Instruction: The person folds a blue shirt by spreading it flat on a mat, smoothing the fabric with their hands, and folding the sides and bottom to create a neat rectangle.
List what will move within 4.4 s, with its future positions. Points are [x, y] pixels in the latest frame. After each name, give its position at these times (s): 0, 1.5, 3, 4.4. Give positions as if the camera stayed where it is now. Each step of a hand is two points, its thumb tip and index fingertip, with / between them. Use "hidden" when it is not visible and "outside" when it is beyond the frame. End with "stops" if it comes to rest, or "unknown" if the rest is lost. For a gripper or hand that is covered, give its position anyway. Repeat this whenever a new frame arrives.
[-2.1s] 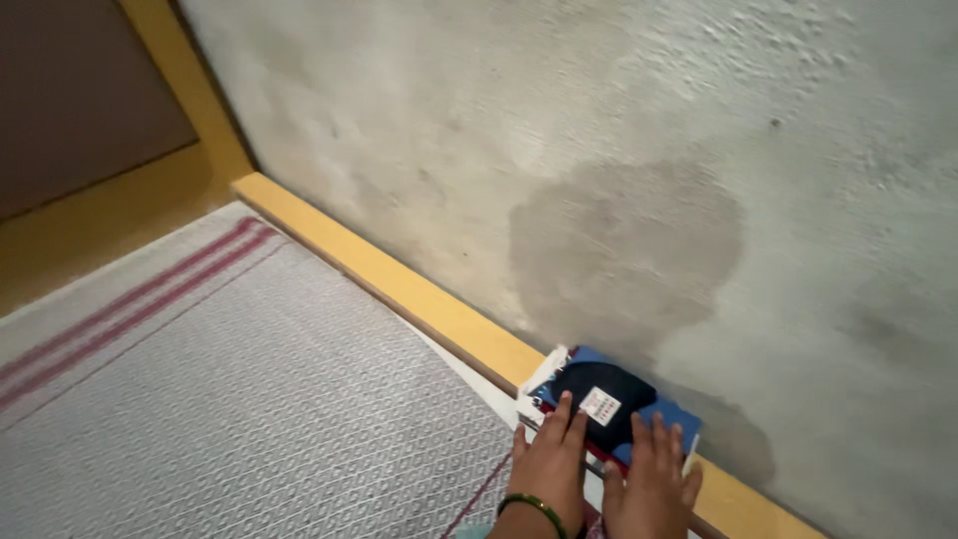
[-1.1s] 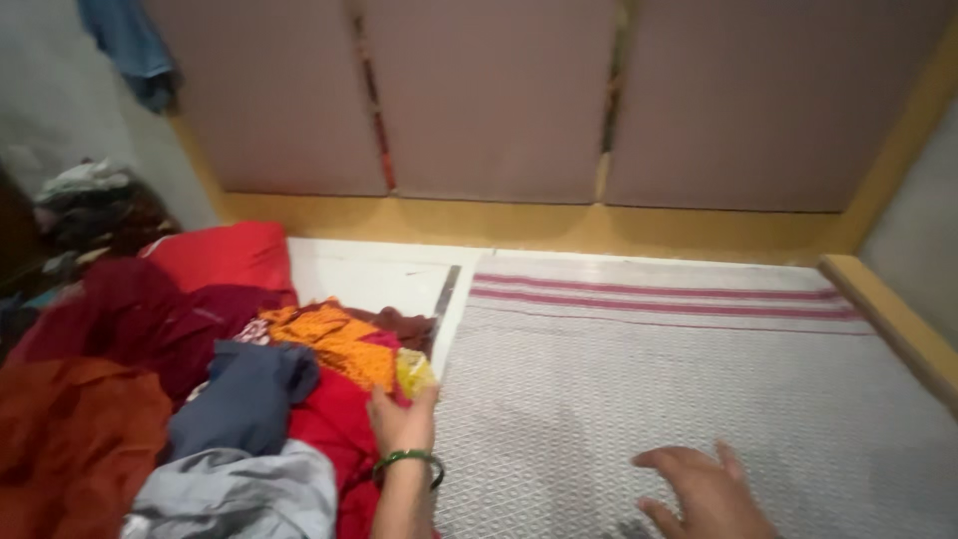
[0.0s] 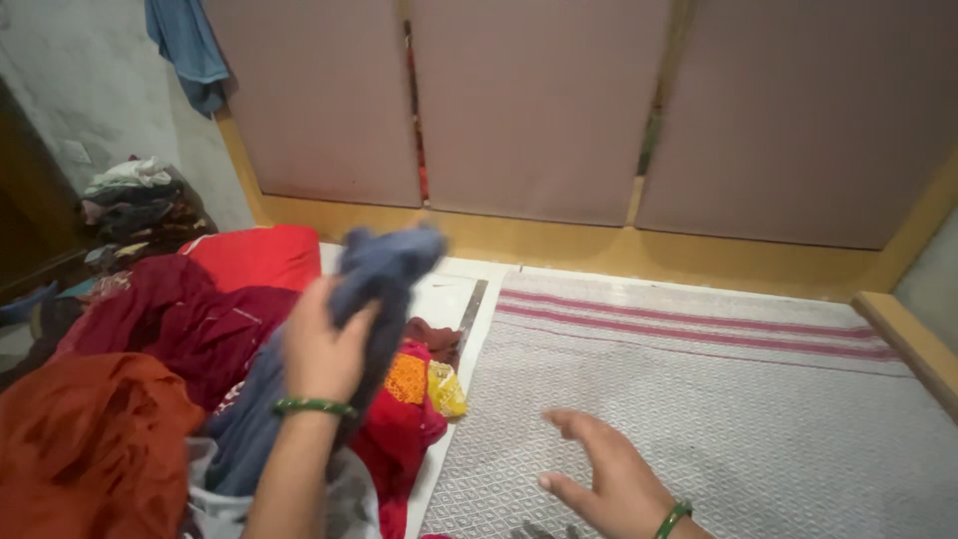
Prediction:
blue shirt: [347, 326] [662, 501] outside outside
left hand: [374, 305]/[351, 290] [632, 526]/[626, 524] outside outside/[600, 535]
right hand: [542, 482]/[543, 420] outside outside outside

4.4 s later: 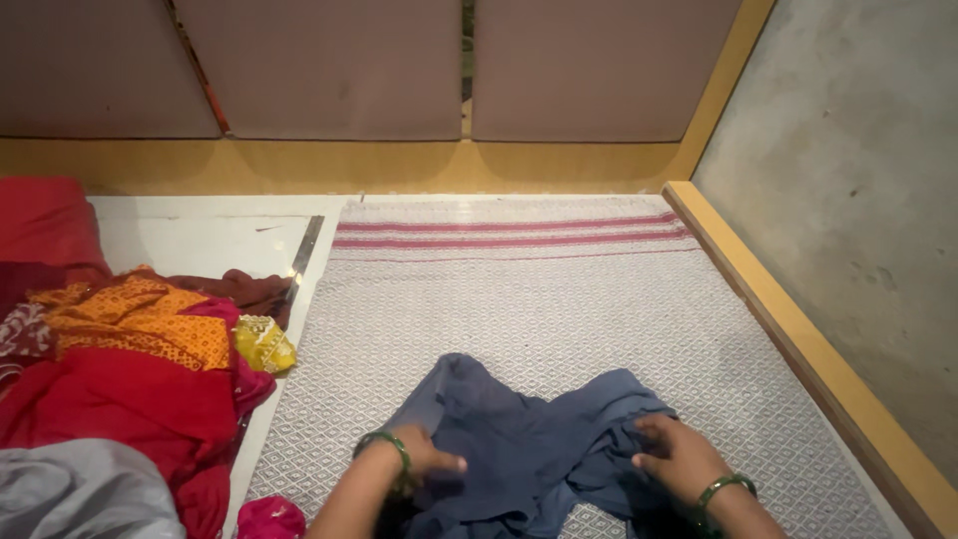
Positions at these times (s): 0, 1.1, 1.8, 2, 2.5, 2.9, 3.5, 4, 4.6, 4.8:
blue shirt: [524, 449] [524, 432] [550, 425] [513, 419] [488, 409] [489, 402] [478, 401] [506, 398] [469, 430] [479, 428]
left hand: [458, 461]/[432, 451] [468, 514]/[438, 443] [378, 379]/[382, 379] [396, 366]/[384, 341] [551, 509]/[555, 480] [578, 468]/[561, 442] [510, 410]/[517, 405] [311, 344]/[330, 343] [412, 421]/[391, 371] [468, 454]/[481, 401]
right hand: [636, 462]/[639, 427] [657, 478]/[676, 401] [740, 404]/[731, 391] [719, 406]/[721, 388] [609, 448]/[618, 451] [592, 452]/[591, 451] [645, 403]/[631, 400] [679, 410]/[694, 401] [595, 492]/[593, 451] [561, 521]/[539, 479]

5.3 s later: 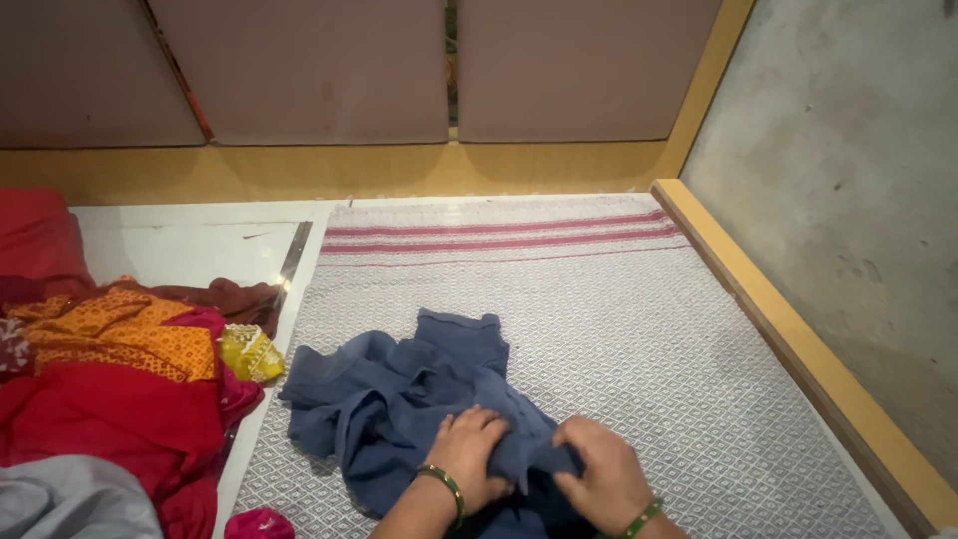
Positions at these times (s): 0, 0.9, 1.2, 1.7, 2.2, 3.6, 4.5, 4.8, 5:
blue shirt: [446, 419] [474, 435] [471, 436] [499, 446] [510, 448] [517, 467] [525, 475] [545, 472] [540, 475]
left hand: [502, 489]/[507, 421] [473, 443]/[487, 410] [481, 406]/[495, 397] [504, 413]/[506, 390] [506, 415]/[509, 385] [529, 437]/[549, 445] [535, 433]/[544, 432] [552, 426]/[596, 453] [533, 413]/[589, 431]
right hand: [560, 475]/[562, 438] [595, 429]/[584, 420] [555, 471]/[564, 433] [595, 441]/[592, 408] [588, 436]/[580, 425] [591, 444]/[589, 421] [613, 432]/[583, 442] [605, 418]/[578, 430] [566, 439]/[544, 447]

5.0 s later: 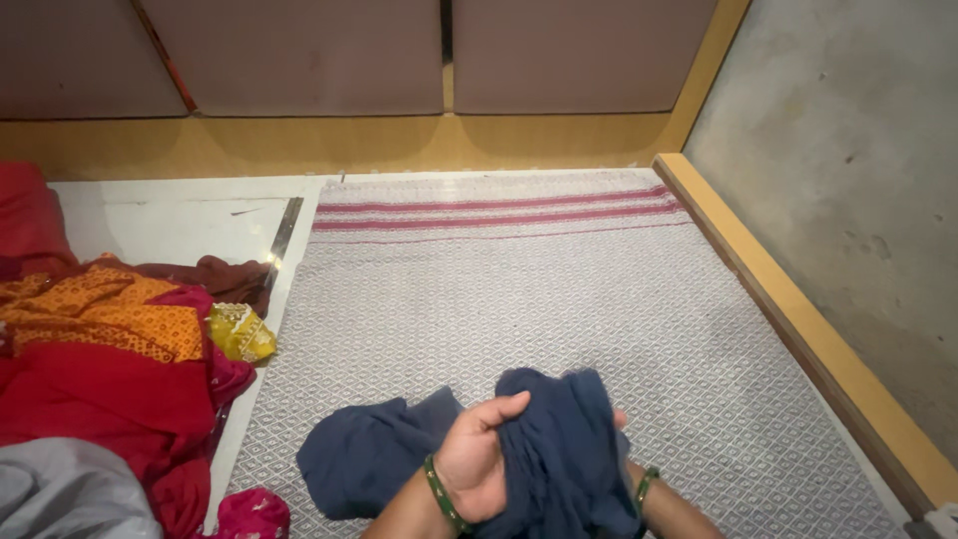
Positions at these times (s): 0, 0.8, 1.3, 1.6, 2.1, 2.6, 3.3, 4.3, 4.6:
blue shirt: [531, 457] [525, 441] [498, 421] [498, 422] [540, 439] [544, 432] [544, 447] [554, 439] [551, 438]
left hand: [524, 395]/[582, 413] [398, 425]/[401, 394] [487, 446]/[435, 421] [436, 390]/[423, 379] [384, 386]/[368, 384] [476, 484]/[469, 446] [446, 364]/[451, 366] [509, 526]/[498, 476] [518, 531]/[516, 473]
right hand: [559, 420]/[536, 428] [816, 349]/[796, 349] [558, 448]/[567, 418] [582, 410]/[577, 393] [722, 400]/[715, 408] [541, 481]/[532, 439] [678, 378]/[677, 367] outside/[565, 509] [555, 509]/[566, 492]

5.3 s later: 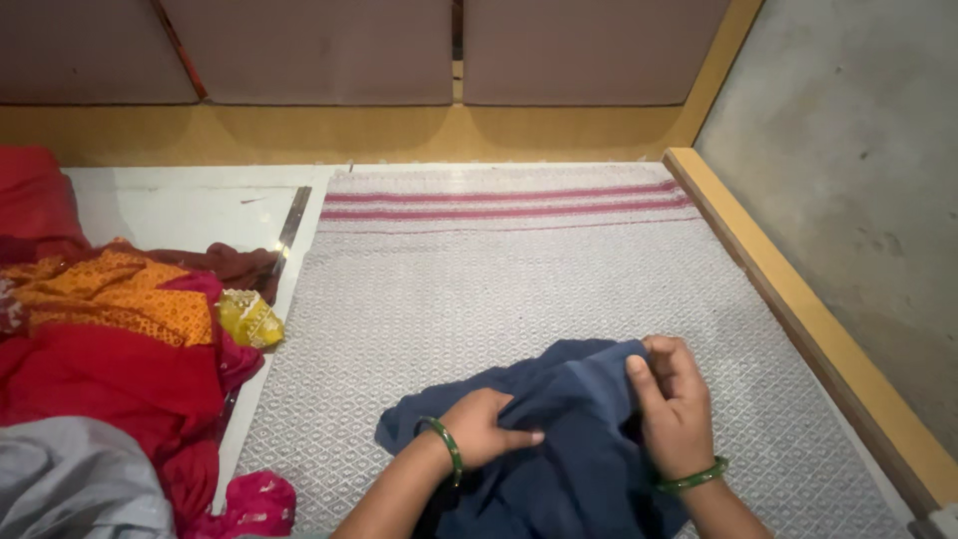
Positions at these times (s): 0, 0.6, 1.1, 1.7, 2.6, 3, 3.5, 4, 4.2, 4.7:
blue shirt: [557, 442] [549, 428] [550, 430] [553, 430] [541, 430] [591, 417] [565, 417] [547, 426] [542, 430] [560, 414]
left hand: [536, 443]/[531, 422] [531, 436]/[530, 413] [539, 448]/[542, 418] [535, 423]/[542, 405] [529, 393]/[561, 401] [530, 388]/[525, 370] [454, 359]/[429, 310] [439, 490]/[421, 486] [453, 434]/[442, 442] [352, 314]/[354, 314]
right hand: [626, 367]/[634, 352] [599, 401]/[583, 392] [594, 414]/[577, 402] [603, 415]/[578, 404] [597, 392]/[582, 387] [779, 332]/[766, 335] [716, 355]/[755, 323] [656, 433]/[667, 397] [631, 438]/[636, 386] [784, 358]/[791, 353]

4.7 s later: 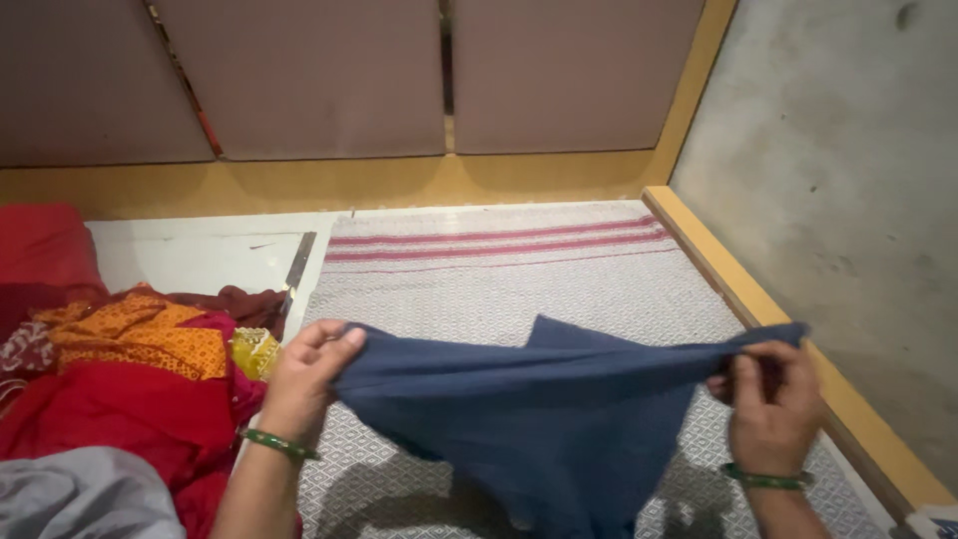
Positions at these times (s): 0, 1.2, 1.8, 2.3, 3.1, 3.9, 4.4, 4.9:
blue shirt: [546, 419] [607, 415] [606, 424] [607, 424] [614, 423] [613, 421] [613, 420] [625, 424]
left hand: [361, 336]/[361, 337] [561, 494]/[570, 449] [544, 455]/[535, 426] [546, 416]/[542, 413] [543, 408]/[543, 404] [545, 410]/[535, 403] [556, 442]/[546, 420] [539, 446]/[536, 442]
right hand: [740, 363]/[745, 358] [576, 427]/[570, 398] [564, 447]/[558, 394] [561, 429]/[571, 411] [554, 430]/[558, 412] [558, 419]/[552, 402] [571, 406]/[562, 394] [775, 339]/[773, 330]

